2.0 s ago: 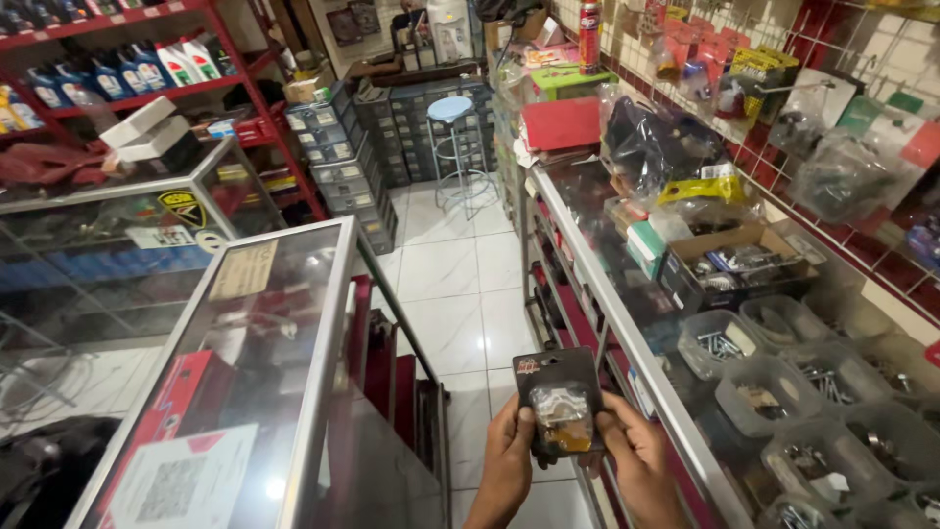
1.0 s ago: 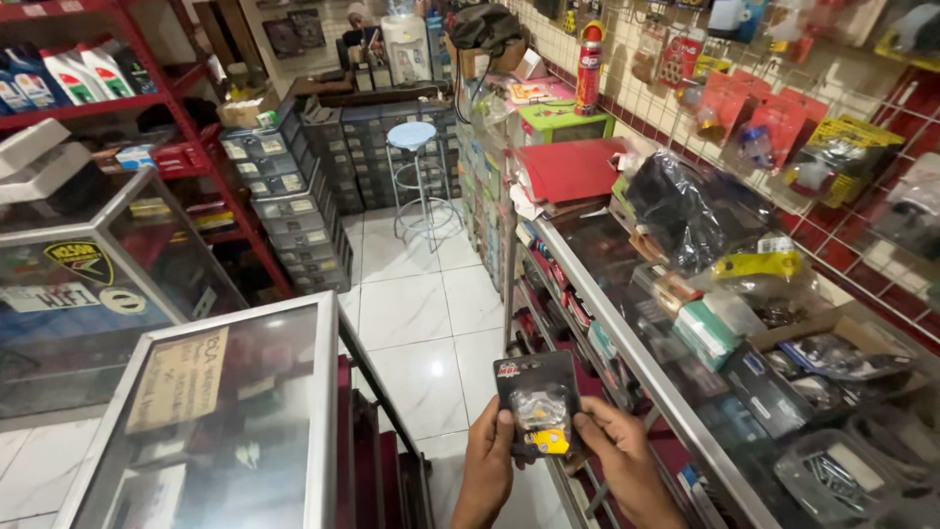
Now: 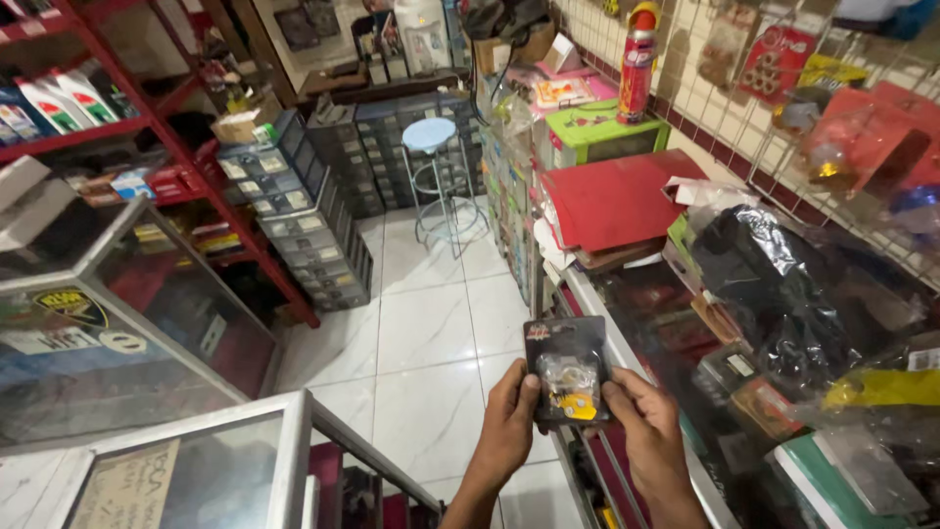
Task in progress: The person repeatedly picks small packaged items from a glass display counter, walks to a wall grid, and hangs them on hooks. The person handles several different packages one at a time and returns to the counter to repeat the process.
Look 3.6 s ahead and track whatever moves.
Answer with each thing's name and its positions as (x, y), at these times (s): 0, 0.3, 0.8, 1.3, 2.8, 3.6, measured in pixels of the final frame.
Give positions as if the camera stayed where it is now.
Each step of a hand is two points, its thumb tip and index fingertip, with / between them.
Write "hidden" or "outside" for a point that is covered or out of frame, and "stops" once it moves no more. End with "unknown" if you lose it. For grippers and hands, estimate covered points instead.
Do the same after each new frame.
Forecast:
black blister pack with silver and yellow part: (567, 370) (561, 342) (537, 265) (510, 221) (615, 54) outside
left hand: (536, 374)/(550, 382) (530, 343)/(546, 348) (507, 256)/(507, 231) (488, 201)/(494, 183) (584, 38)/(598, 45) outside
right hand: (606, 385)/(588, 373) (595, 353)/(578, 346) (566, 280)/(555, 273) (537, 233)/(530, 228) (638, 72)/(654, 66) outside

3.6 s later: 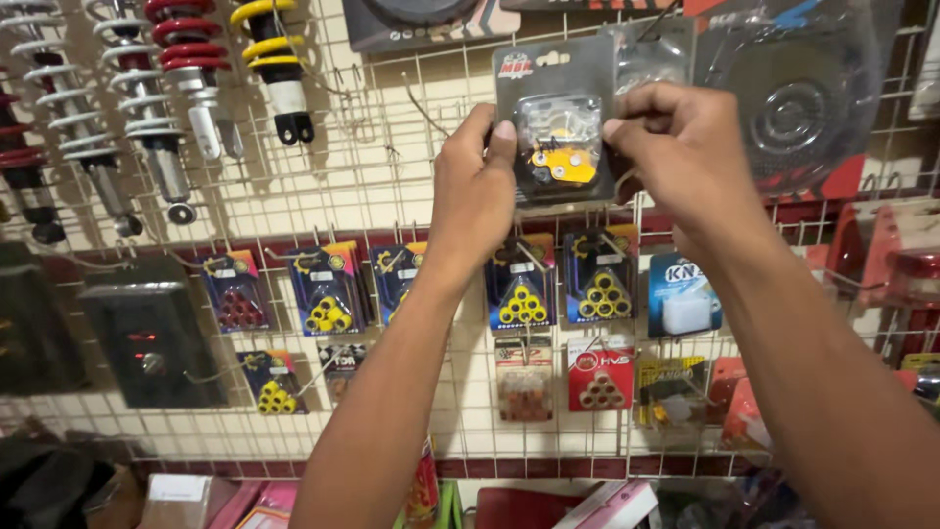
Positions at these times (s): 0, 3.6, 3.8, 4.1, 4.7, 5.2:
black blister pack with silver and yellow part: (555, 123) hidden (530, 153) (529, 158) (551, 177) (551, 177)

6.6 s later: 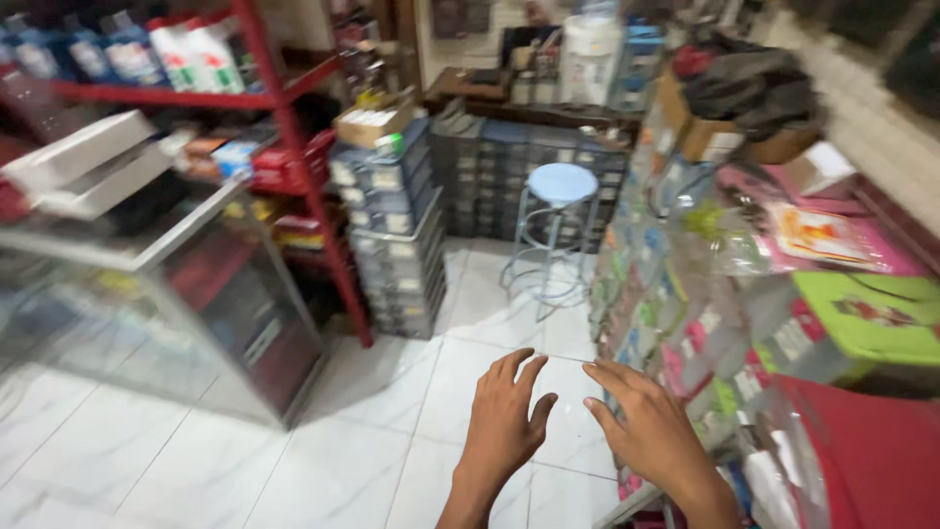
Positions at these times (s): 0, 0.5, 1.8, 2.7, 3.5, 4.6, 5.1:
left hand: (553, 401)/(543, 359) (424, 465)/(399, 428) outside unknown
right hand: (589, 402)/(588, 363) (463, 446)/(451, 411) outside unknown

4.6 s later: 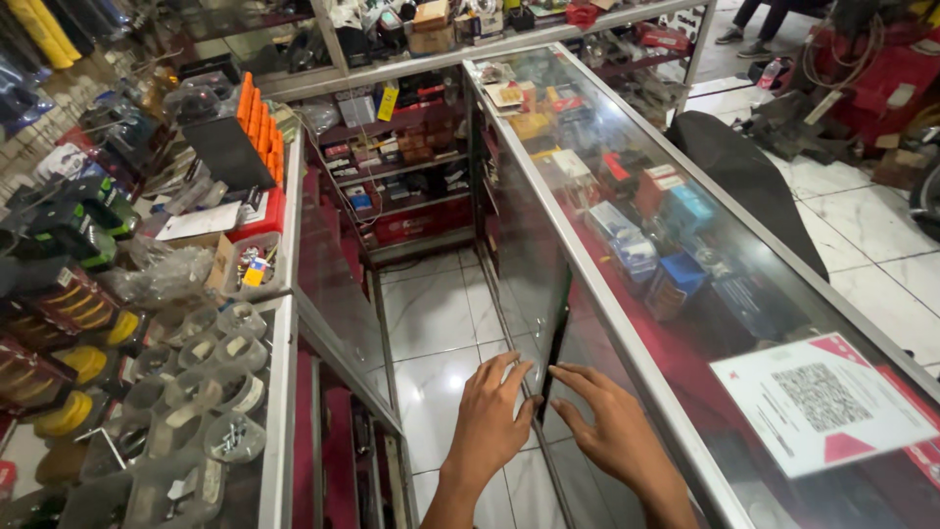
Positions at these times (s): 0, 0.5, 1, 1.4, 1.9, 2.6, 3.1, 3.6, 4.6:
left hand: (535, 400)/(528, 363) (490, 324)/(483, 294) (439, 273)/(434, 247) (417, 266)/(413, 241) (417, 232)/(413, 211) (433, 165)/(428, 147) (432, 154)/(427, 139) (416, 122)/(413, 107) (396, 108)/(395, 95)
right hand: (556, 403)/(554, 370) (509, 326)/(507, 299) (453, 274)/(454, 250) (429, 264)/(432, 244) (429, 226)/(430, 209) (442, 158)/(442, 145) (439, 147)/(440, 137) (423, 120)/(426, 111) (400, 103)/(405, 95)

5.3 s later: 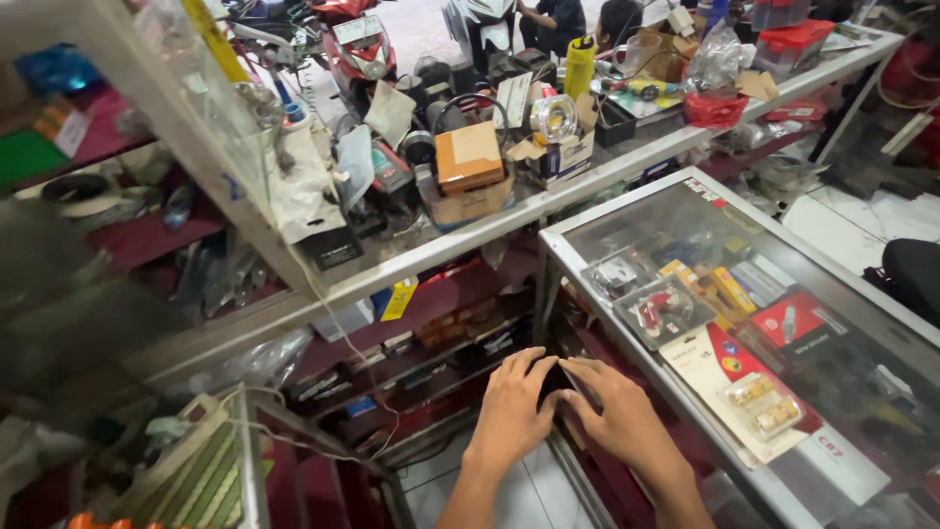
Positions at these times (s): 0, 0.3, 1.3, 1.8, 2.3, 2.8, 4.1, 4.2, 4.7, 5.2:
black blister pack with silver clamp: (618, 275) (618, 275) (618, 275) (618, 275) (617, 277) (622, 278) (579, 296) (585, 307) (657, 396) outside
left hand: (556, 397)/(552, 356) (568, 363)/(572, 321) (564, 260)/(571, 232) (569, 259)/(575, 236) (576, 256)/(581, 239) (596, 263)/(588, 234) (532, 268)/(561, 248) (539, 277)/(570, 258) (621, 364)/(657, 347) (753, 524)/(769, 511)
right hand: (567, 395)/(565, 362) (579, 366)/(576, 335) (566, 271)/(575, 246) (568, 283)/(583, 251) (563, 292)/(582, 246) (567, 292)/(590, 247) (520, 285)/(575, 228) (525, 295)/(586, 241) (591, 394)/(696, 348) outside

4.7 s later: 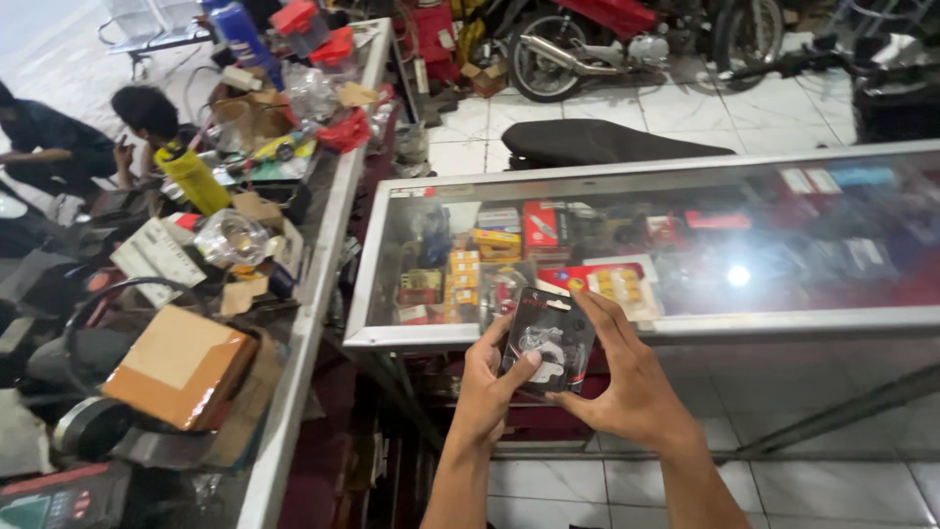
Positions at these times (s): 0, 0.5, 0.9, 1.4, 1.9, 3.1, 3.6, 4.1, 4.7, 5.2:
black blister pack with silver clamp: (548, 342) (688, 349) (823, 402) outside outside outside outside outside outside outside
left hand: (539, 352)/(533, 314) (693, 344)/(679, 328) (814, 364)/(826, 373) outside outside outside outside outside outside outside
right hand: (552, 397)/(575, 287) (737, 376)/(761, 318) (884, 410)/(866, 403) outside outside outside outside outside outside outside

